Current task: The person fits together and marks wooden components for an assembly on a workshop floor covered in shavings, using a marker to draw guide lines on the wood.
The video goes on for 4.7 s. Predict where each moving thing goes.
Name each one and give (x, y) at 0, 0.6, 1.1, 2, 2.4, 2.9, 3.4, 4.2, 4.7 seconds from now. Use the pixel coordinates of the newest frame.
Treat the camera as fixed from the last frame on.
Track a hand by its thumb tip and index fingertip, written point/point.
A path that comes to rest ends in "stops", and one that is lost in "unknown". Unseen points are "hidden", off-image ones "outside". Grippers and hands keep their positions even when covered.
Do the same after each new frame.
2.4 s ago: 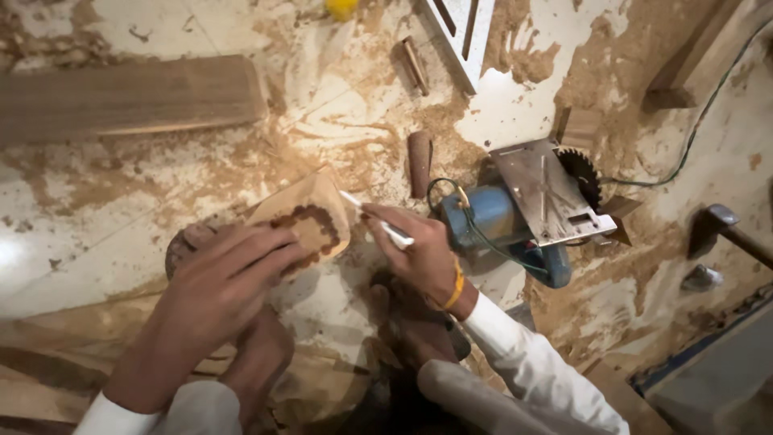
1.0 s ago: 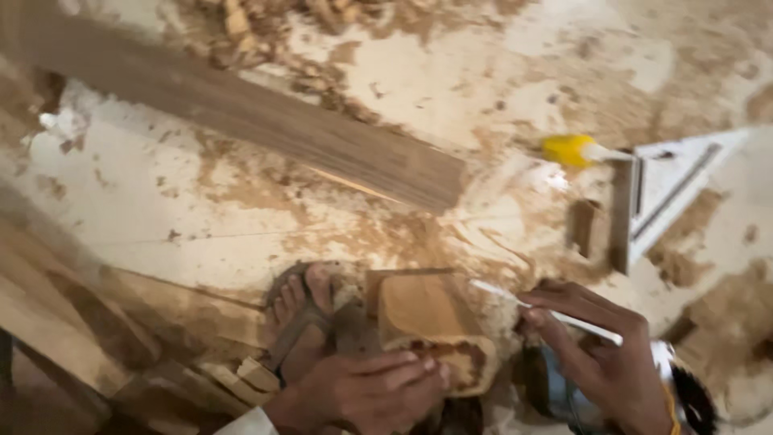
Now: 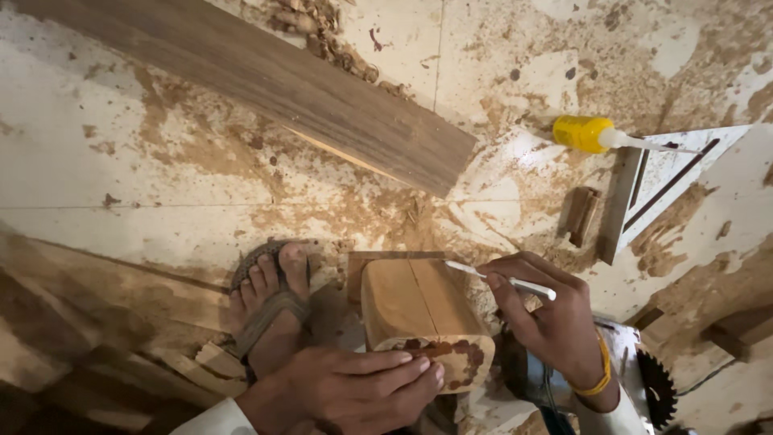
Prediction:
white marker pen: (501, 279) (542, 287) (553, 352) (423, 407) (421, 407) (418, 412) (423, 405) (419, 401) (415, 398)
hollow wooden post with rounded corners: (423, 324) (428, 317) (447, 325) (443, 339) (440, 340) (433, 344) (221, 272) (255, 244) (286, 249)
left hand: (416, 386)/(436, 377) (415, 385)/(439, 372) (415, 408)/(415, 320) (385, 321)/(427, 282) (385, 325)/(425, 284) (397, 331)/(419, 291) (296, 350)/(325, 288) (214, 300)/(288, 243) (215, 278)/(303, 253)
right hand: (496, 277)/(489, 269) (534, 283)/(528, 269) (569, 352)/(550, 366) (409, 404)/(415, 369) (409, 400)/(408, 369) (409, 401)/(408, 371) (405, 396)/(414, 408) (403, 387)/(405, 392) (396, 381)/(408, 396)

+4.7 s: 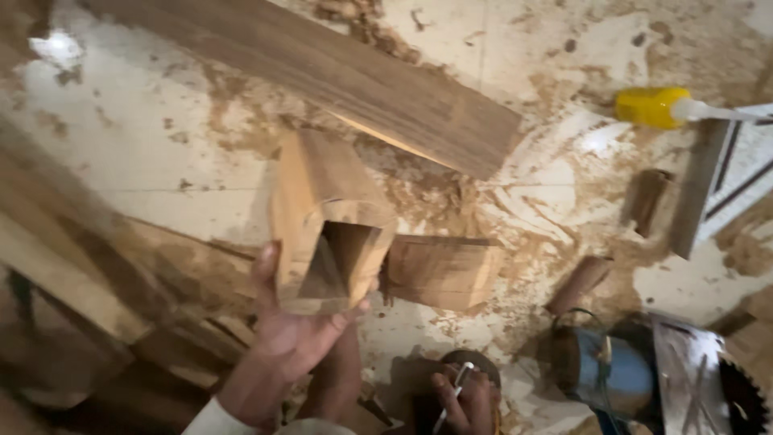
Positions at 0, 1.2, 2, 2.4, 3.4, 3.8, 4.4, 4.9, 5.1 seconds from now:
white marker pen: (453, 394) (456, 397) (457, 397) (456, 393) (451, 383) (469, 377) (460, 387) (457, 396) (450, 402)
hollow wooden post with rounded corners: (329, 224) (325, 217) (327, 216) (322, 212) (285, 213) stops
left hand: (266, 247)/(345, 231) (265, 233)/(348, 228) (264, 226)/(354, 226) (257, 223)/(350, 223) outside outside outside outside/(295, 428) (393, 369)/(390, 285)
right hand: (434, 374)/(445, 391) (444, 376)/(451, 400) (443, 389)/(445, 382) (439, 386)/(440, 385) (443, 368)/(448, 363) (454, 358)/(461, 380) (446, 369)/(448, 374) (446, 376)/(453, 406) (439, 382)/(447, 406)

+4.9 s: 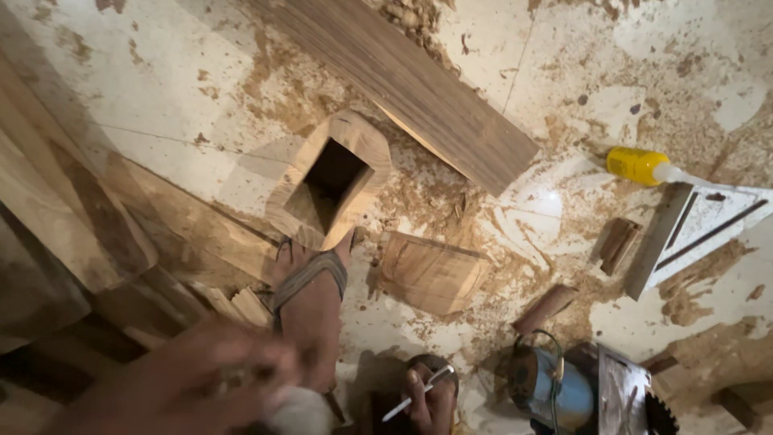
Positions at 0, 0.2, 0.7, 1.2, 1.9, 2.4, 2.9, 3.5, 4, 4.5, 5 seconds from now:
white marker pen: (418, 393) (412, 397) (416, 395) (417, 393) (419, 391) (412, 390) (411, 386) (512, 340) (467, 238) stops
hollow wooden post with rounded corners: (330, 181) (330, 181) (330, 181) (330, 181) (330, 181) (362, 185) (370, 187) (356, 191) (349, 182) (350, 175) (352, 175)
left hand: (284, 388)/(287, 388) (384, 350)/(396, 272) (395, 309)/(411, 241) (378, 282)/(416, 242) (361, 269)/(310, 197) (372, 238)/(334, 147) (380, 225)/(341, 156) (389, 259)/(329, 118) (383, 237)/(313, 112) (390, 245)/(312, 111) (381, 241)/(311, 109)
right hand: (412, 373)/(412, 402) (406, 376)/(407, 400) (412, 385)/(409, 375) (412, 373)/(414, 397) (410, 373)/(410, 391) (405, 367)/(408, 396) (406, 364)/(406, 393) (481, 325)/(481, 313) (416, 228)/(437, 224) (415, 224)/(439, 222) (416, 222)/(439, 219)

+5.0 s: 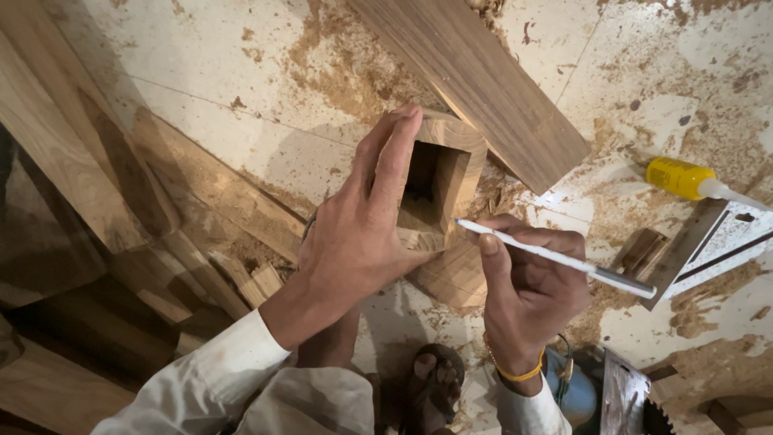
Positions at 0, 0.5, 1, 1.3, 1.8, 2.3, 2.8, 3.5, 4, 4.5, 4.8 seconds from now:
white marker pen: (556, 257) (576, 230) (574, 243) (568, 241) (566, 236) (566, 236) (566, 234) (567, 232) (637, 274) (593, 316) (582, 299)
left hand: (454, 253)/(412, 112) (461, 255)/(414, 112) (463, 254)/(416, 109) (462, 252)/(418, 108) (460, 257)/(419, 109) (462, 256)/(417, 108) (461, 257)/(417, 108) (460, 253)/(419, 105) (431, 307)/(445, 271) (407, 276)/(449, 228) (470, 260)/(540, 217)
right hand: (494, 236)/(522, 236) (508, 199)/(539, 205) (507, 211)/(537, 213) (510, 215)/(530, 216) (509, 211)/(531, 213) (507, 210)/(529, 212) (509, 209)/(529, 208) (508, 209)/(528, 210) (578, 256)/(592, 261) (553, 305)/(560, 302) (538, 288)/(545, 286)

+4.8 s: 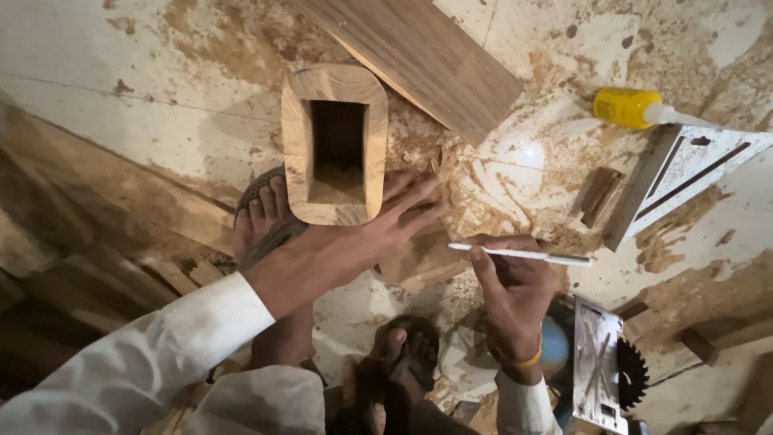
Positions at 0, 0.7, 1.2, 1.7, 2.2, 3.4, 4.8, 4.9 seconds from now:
white marker pen: (521, 254) (520, 223) (519, 220) (515, 226) (521, 241) (526, 257) (565, 289) (529, 308)
small flat wooden block with marked lines: (418, 245) (439, 242) (437, 242) (439, 240) (457, 239) (463, 245) (468, 242) (461, 242)
left hand: (399, 231)/(460, 175) (402, 281)/(399, 199) (401, 281)/(396, 200) (411, 274)/(411, 187) (408, 274)/(411, 195) (412, 276)/(415, 198) (415, 282)/(423, 195) (405, 285)/(428, 205)
right hand: (476, 248)/(484, 246) (477, 224)/(483, 219) (472, 221)/(473, 216) (472, 229)/(475, 223) (482, 243)/(486, 235) (486, 251)/(489, 246) (533, 289)/(544, 288) (497, 311)/(503, 306)

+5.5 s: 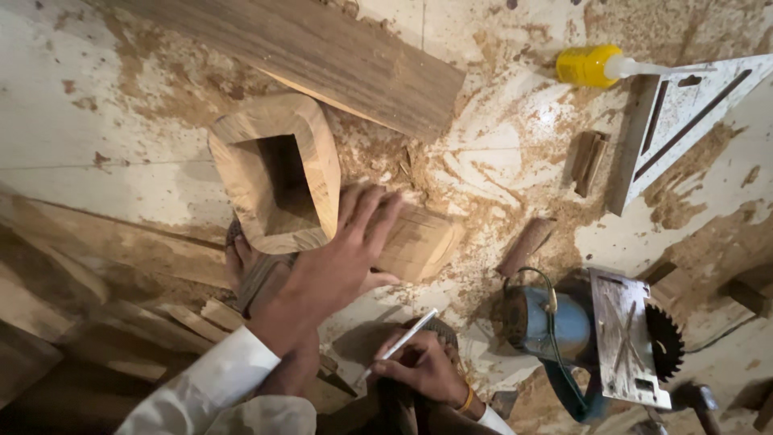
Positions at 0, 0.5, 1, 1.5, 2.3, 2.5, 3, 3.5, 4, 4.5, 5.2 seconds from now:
white marker pen: (397, 344) (409, 328) (403, 325) (392, 326) (470, 267) (468, 254) (468, 256) (448, 260) (324, 205) (296, 189) (444, 205)
hollow wooden post with rounded corners: (277, 173) (277, 173) (277, 173) (277, 173) (277, 173) (277, 173) (277, 173) (277, 173) (277, 173) (277, 173) (286, 160)
small flat wooden block with marked lines: (413, 242) (397, 230) (371, 217) (376, 208) (388, 219) (391, 219) (395, 220) (382, 202) (346, 244) (347, 235) (306, 229)
left hand: (399, 289)/(403, 197) (382, 287)/(364, 198) (370, 277)/(321, 196) (363, 263)/(327, 237) (355, 273)/(368, 175) (362, 267)/(365, 168) (363, 278)/(362, 189) (349, 252)/(360, 204) (337, 260)/(331, 201) (340, 263)/(326, 227) (259, 229)/(221, 97)
right hand: (379, 369)/(381, 362) (385, 347)/(387, 342) (379, 344)/(382, 336) (369, 341)/(371, 336) (436, 256)/(439, 247) (432, 245)/(437, 239) (432, 246)/(438, 235) (397, 245)/(405, 234) (263, 200)/(273, 187) (239, 191)/(263, 175) (423, 204)/(428, 196)

